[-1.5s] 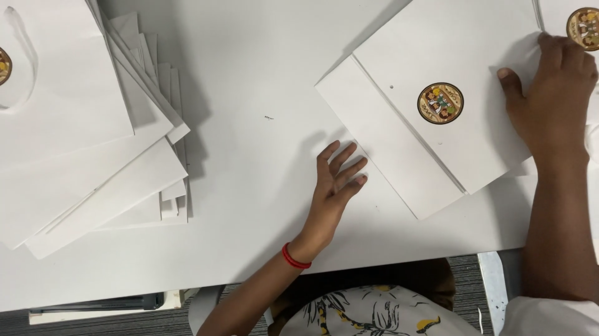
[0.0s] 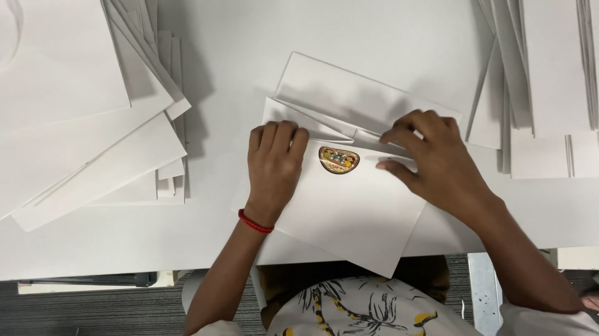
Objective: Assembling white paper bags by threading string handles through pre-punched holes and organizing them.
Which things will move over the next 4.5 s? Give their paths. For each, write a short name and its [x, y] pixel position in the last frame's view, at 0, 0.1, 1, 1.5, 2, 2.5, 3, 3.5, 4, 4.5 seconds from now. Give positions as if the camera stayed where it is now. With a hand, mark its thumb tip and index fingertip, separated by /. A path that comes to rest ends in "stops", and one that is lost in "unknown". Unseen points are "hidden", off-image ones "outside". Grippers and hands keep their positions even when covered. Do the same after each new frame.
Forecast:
white paper bag with round logo: [348, 168] [346, 167] [351, 149] [354, 150] [354, 150] [353, 147] stops
left hand: [293, 137]/[300, 135] [287, 141]/[299, 136] [355, 110]/[344, 113] [358, 114]/[346, 116] [356, 114]/[349, 113] [355, 115]/[349, 107] [372, 114]/[370, 99] [370, 114]/[367, 102] [369, 111]/[365, 99] [369, 113]/[370, 107]
right hand: [382, 168]/[385, 143] [386, 162]/[383, 146] [435, 108]/[432, 106] unknown

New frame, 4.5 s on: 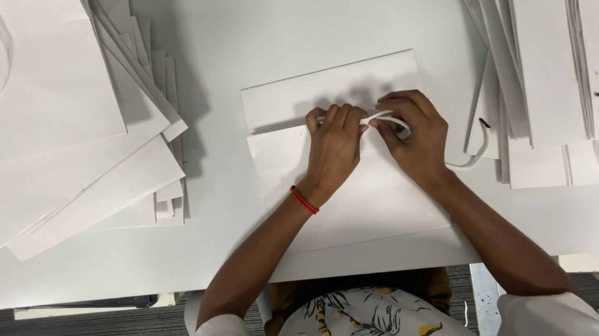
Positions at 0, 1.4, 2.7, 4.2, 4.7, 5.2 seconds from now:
white paper bag with round logo: [347, 155] [349, 161] [348, 161] [343, 155] [342, 154] [369, 143]
white string handle with black tips: [446, 161] [444, 165] [434, 167] [478, 94] [421, 118] [431, 115]
left hand: [363, 123]/[363, 118] [378, 131]/[371, 132] [369, 121]/[367, 127] [350, 110]/[349, 115] [349, 109]/[351, 113] [345, 118]/[326, 119]
right hand: [375, 119]/[382, 112] [386, 121]/[384, 127] [398, 115]/[399, 112] [542, 90]/[531, 97] [413, 120]/[408, 118] [411, 114]/[409, 113]

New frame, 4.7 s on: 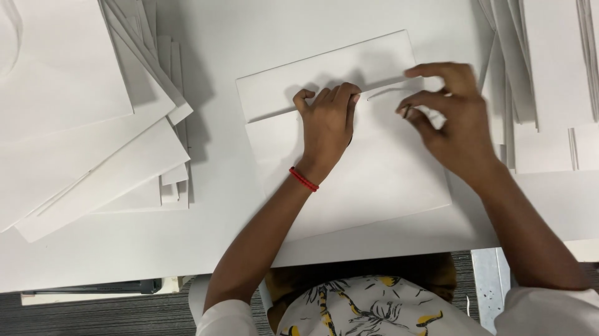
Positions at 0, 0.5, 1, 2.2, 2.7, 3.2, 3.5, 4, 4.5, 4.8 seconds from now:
white paper bag with round logo: [346, 138] [374, 128] [381, 125] stops
white string handle with black tips: [426, 101] [437, 101] [448, 109] [431, 114] [413, 124] [409, 123] [409, 123] [410, 121] [418, 133] [415, 136]
left hand: [354, 93]/[356, 97] [350, 102]/[331, 103] [327, 94]/[325, 103] [334, 107]/[336, 93] [338, 105]/[335, 96] [339, 104]/[335, 96] [340, 104]/[333, 97] [336, 102]/[334, 91] [332, 106]/[333, 84] [333, 107]/[332, 86]
right hand: [418, 104]/[413, 101] [416, 100]/[414, 99] [380, 104]/[368, 89] [359, 77]/[354, 75] [349, 89]/[344, 88] [346, 94]/[342, 82] [350, 95]/[343, 87] [375, 80]/[361, 87] [347, 106]/[349, 98] [350, 106]/[351, 106]

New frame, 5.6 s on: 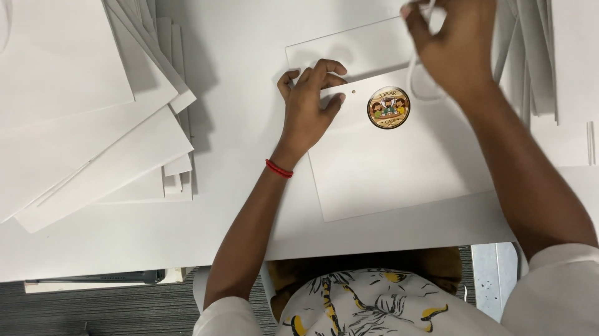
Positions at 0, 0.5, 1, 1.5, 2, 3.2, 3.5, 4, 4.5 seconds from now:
white string handle with black tips: [417, 86] [408, 43] [412, 64] [412, 66] [414, 70] [414, 68] [416, 69] [415, 69] [410, 70]
left hand: [341, 96]/[341, 74] [348, 95]/[347, 82] [344, 93]/[345, 85] [343, 91]/[346, 86] [345, 90]/[348, 87] [347, 93]/[343, 88] stops
right hand: [416, 9]/[412, 6] [385, 67]/[383, 80] [358, 101]/[362, 103] [355, 107]/[360, 103] [356, 104]/[362, 107] [358, 99]/[350, 92] [360, 99]/[351, 94] [364, 97]/[355, 93] [365, 96]/[356, 90]

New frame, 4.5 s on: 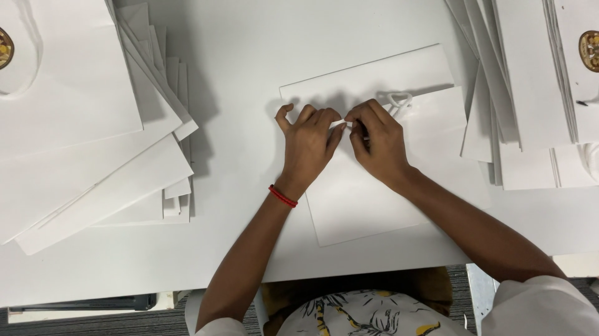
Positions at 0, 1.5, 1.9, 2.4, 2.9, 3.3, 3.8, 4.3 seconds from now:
white paper bag with round logo: [382, 147] [382, 158] [375, 163] [373, 161] [372, 150] [371, 151] [368, 149] [380, 162]
white string handle with black tips: [398, 105] [387, 133] [378, 139] [369, 143] [345, 212] [351, 209] [361, 206] [368, 197]
left hand: [341, 124]/[338, 122] [340, 127]/[346, 126] [345, 125]/[338, 127] [337, 119]/[334, 123] [327, 114]/[326, 120] [325, 116]/[324, 121] [325, 116]/[324, 120] [336, 140]/[347, 131]
right hand: [358, 126]/[351, 121] [351, 125]/[342, 120] [348, 114]/[344, 109] [347, 143]/[356, 135] [319, 227]/[313, 218] [329, 224]/[322, 205] [338, 221]/[343, 207] [415, 134]/[411, 118]

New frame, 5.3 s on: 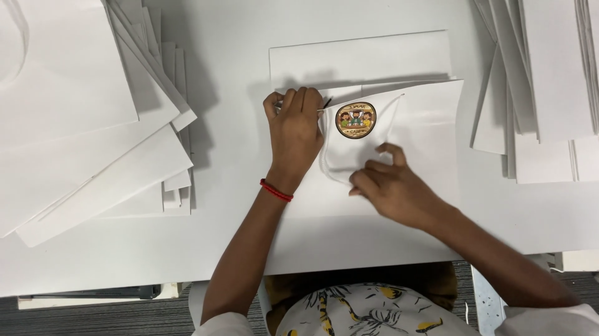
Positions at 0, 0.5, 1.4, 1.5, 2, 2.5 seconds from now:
white paper bag with round logo: [363, 129] [361, 128] [364, 64] [357, 64] [363, 128] [368, 139]
white string handle with black tips: [356, 179] [347, 18] stops
left hand: [306, 111]/[317, 107] [300, 109]/[312, 108] [398, 159]/[381, 103] [372, 141]/[364, 94] [313, 113]/[310, 119] [304, 104]/[297, 116]
right hand: [350, 191]/[361, 187] [366, 170]/[367, 154] [395, 141]/[394, 120] [390, 151]/[377, 124] [433, 116]/[426, 86] [413, 123]/[416, 104]

